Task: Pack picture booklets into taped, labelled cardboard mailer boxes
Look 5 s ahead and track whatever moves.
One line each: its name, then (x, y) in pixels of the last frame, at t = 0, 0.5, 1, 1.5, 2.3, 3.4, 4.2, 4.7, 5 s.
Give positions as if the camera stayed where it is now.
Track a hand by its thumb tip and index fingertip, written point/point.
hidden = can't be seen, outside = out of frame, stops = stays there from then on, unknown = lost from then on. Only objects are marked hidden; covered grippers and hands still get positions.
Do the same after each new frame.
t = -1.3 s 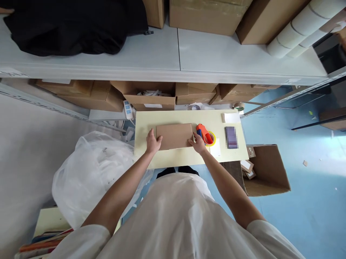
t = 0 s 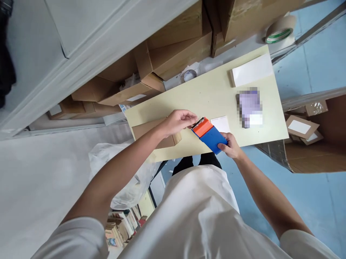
small brown cardboard mailer box: (156, 135) (156, 135) (156, 135) (158, 133) (150, 137) (156, 133) (158, 135) (149, 135) (147, 136)
blue and orange tape dispenser with yellow tape: (209, 135) (206, 143) (200, 138) (195, 160) (182, 159) (179, 121) (186, 151) (183, 130) (181, 126)
left hand: (199, 119)/(198, 118) (201, 127)/(196, 128) (190, 123)/(187, 125) (175, 128)/(176, 121) (162, 141)/(169, 132) (166, 121)/(167, 109) (158, 122)/(149, 108) (162, 134)/(153, 116) (163, 135)/(154, 117)
right hand: (215, 144)/(218, 145) (210, 151)/(211, 152) (206, 144)/(207, 148) (198, 152)/(193, 157) (186, 153)/(181, 153) (182, 126)/(180, 113) (189, 159)/(192, 142) (190, 137)/(186, 122) unknown

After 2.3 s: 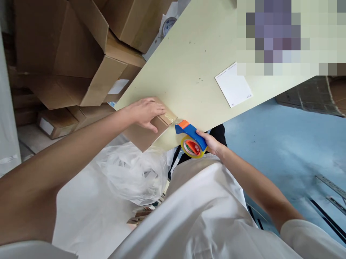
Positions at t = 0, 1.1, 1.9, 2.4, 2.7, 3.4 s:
small brown cardboard mailer box: (147, 125) (150, 116) (154, 119) (143, 123) (141, 124) (143, 119)
blue and orange tape dispenser with yellow tape: (192, 139) (171, 91) (194, 127) (182, 102) (178, 98) (168, 89)
left hand: (162, 125)/(167, 113) (157, 98)/(152, 81) (148, 103)/(131, 89) (158, 116)/(139, 97) (159, 117)/(140, 97) (157, 112)/(136, 91)
right hand: (196, 130)/(189, 132) (179, 96)/(171, 81) (201, 136)/(198, 115) (193, 108)/(183, 92) unknown

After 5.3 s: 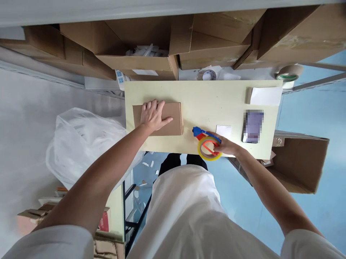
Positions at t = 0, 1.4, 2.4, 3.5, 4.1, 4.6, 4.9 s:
small brown cardboard mailer box: (158, 119) (162, 120) (162, 120) (178, 121) (178, 120) (177, 118) (178, 121)
stack of white labels: (224, 135) (224, 135) (224, 135) (224, 135) (224, 135) (223, 130) (221, 126)
left hand: (171, 119)/(164, 103) (150, 130)/(139, 114) (150, 141)/(144, 123) (158, 124)/(158, 119) (164, 126)/(163, 117) (175, 132)/(175, 122) (202, 129)/(203, 121)

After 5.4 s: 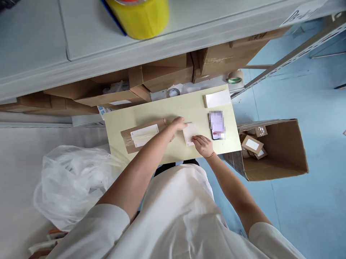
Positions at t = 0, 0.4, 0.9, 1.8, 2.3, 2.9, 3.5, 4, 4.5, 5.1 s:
stack of white labels: (190, 134) (193, 126) (193, 127) (194, 137) (196, 137) (188, 136) stops
white adhesive shipping label: hidden (193, 125) (191, 123) (182, 127) (181, 128) (179, 119) (164, 116) (145, 143) (120, 184) (105, 200)
left hand: (190, 127)/(186, 124) (189, 119)/(189, 119) (191, 121)/(195, 125) (184, 120)/(183, 123) (185, 121)/(184, 123) (181, 111)/(178, 115) (164, 109)/(163, 109) (133, 153)/(137, 147) (100, 201)/(115, 188) (109, 214)/(121, 206)
right hand: (193, 141)/(190, 142) (190, 140)/(196, 126) (189, 126)/(190, 128) (187, 132)/(187, 134) (187, 133)/(187, 138) (187, 135)/(186, 136) (187, 140)/(188, 122) (152, 153)/(156, 136) (124, 196)/(119, 190) (108, 220)/(111, 212)

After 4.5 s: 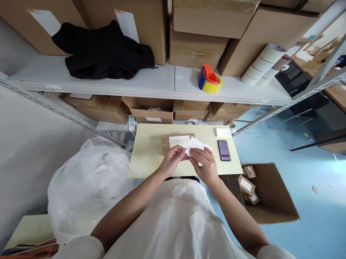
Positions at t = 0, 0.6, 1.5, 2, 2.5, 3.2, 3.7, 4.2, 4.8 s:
white adhesive shipping label: (195, 147) (184, 155) (193, 149) (212, 144) (204, 144) (194, 142) (187, 155) (180, 142) (179, 142)
white label backing paper: hidden hidden (179, 143) (158, 116) (158, 106) hidden hidden hidden hidden
left hand: (186, 152)/(185, 153) (189, 161)/(187, 166) (170, 142)/(169, 146) (151, 116)/(152, 117) (159, 105)/(158, 105) (181, 145)/(181, 146) (175, 154)/(174, 154) (170, 142)/(166, 139) (167, 142)/(161, 138)
right hand: (191, 158)/(188, 154) (187, 166)/(186, 163) (207, 152)/(207, 155) (217, 150)/(217, 153) (209, 149)/(209, 151) (204, 147)/(206, 141) (199, 151)/(199, 155) (190, 140)/(189, 143) (192, 141)/(194, 137)

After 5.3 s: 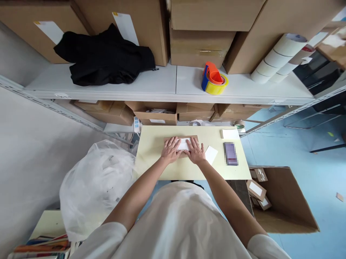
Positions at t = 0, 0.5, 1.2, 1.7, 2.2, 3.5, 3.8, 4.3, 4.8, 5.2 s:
small brown cardboard mailer box: (181, 146) (180, 148) (183, 152) (255, 180) (324, 216) hidden hidden hidden hidden hidden
white adhesive shipping label: (183, 145) (182, 146) (184, 152) (255, 180) (324, 216) hidden hidden hidden hidden hidden
left hand: (181, 150)/(180, 140) (170, 148)/(157, 140) (173, 151)/(169, 144) (240, 166)/(234, 154) (306, 192)/(296, 184) (128, 204)/(130, 198) (114, 243)/(116, 234) outside outside outside
right hand: (185, 149)/(187, 140) (194, 150)/(198, 141) (197, 159)/(200, 149) (276, 201)/(274, 193) unknown

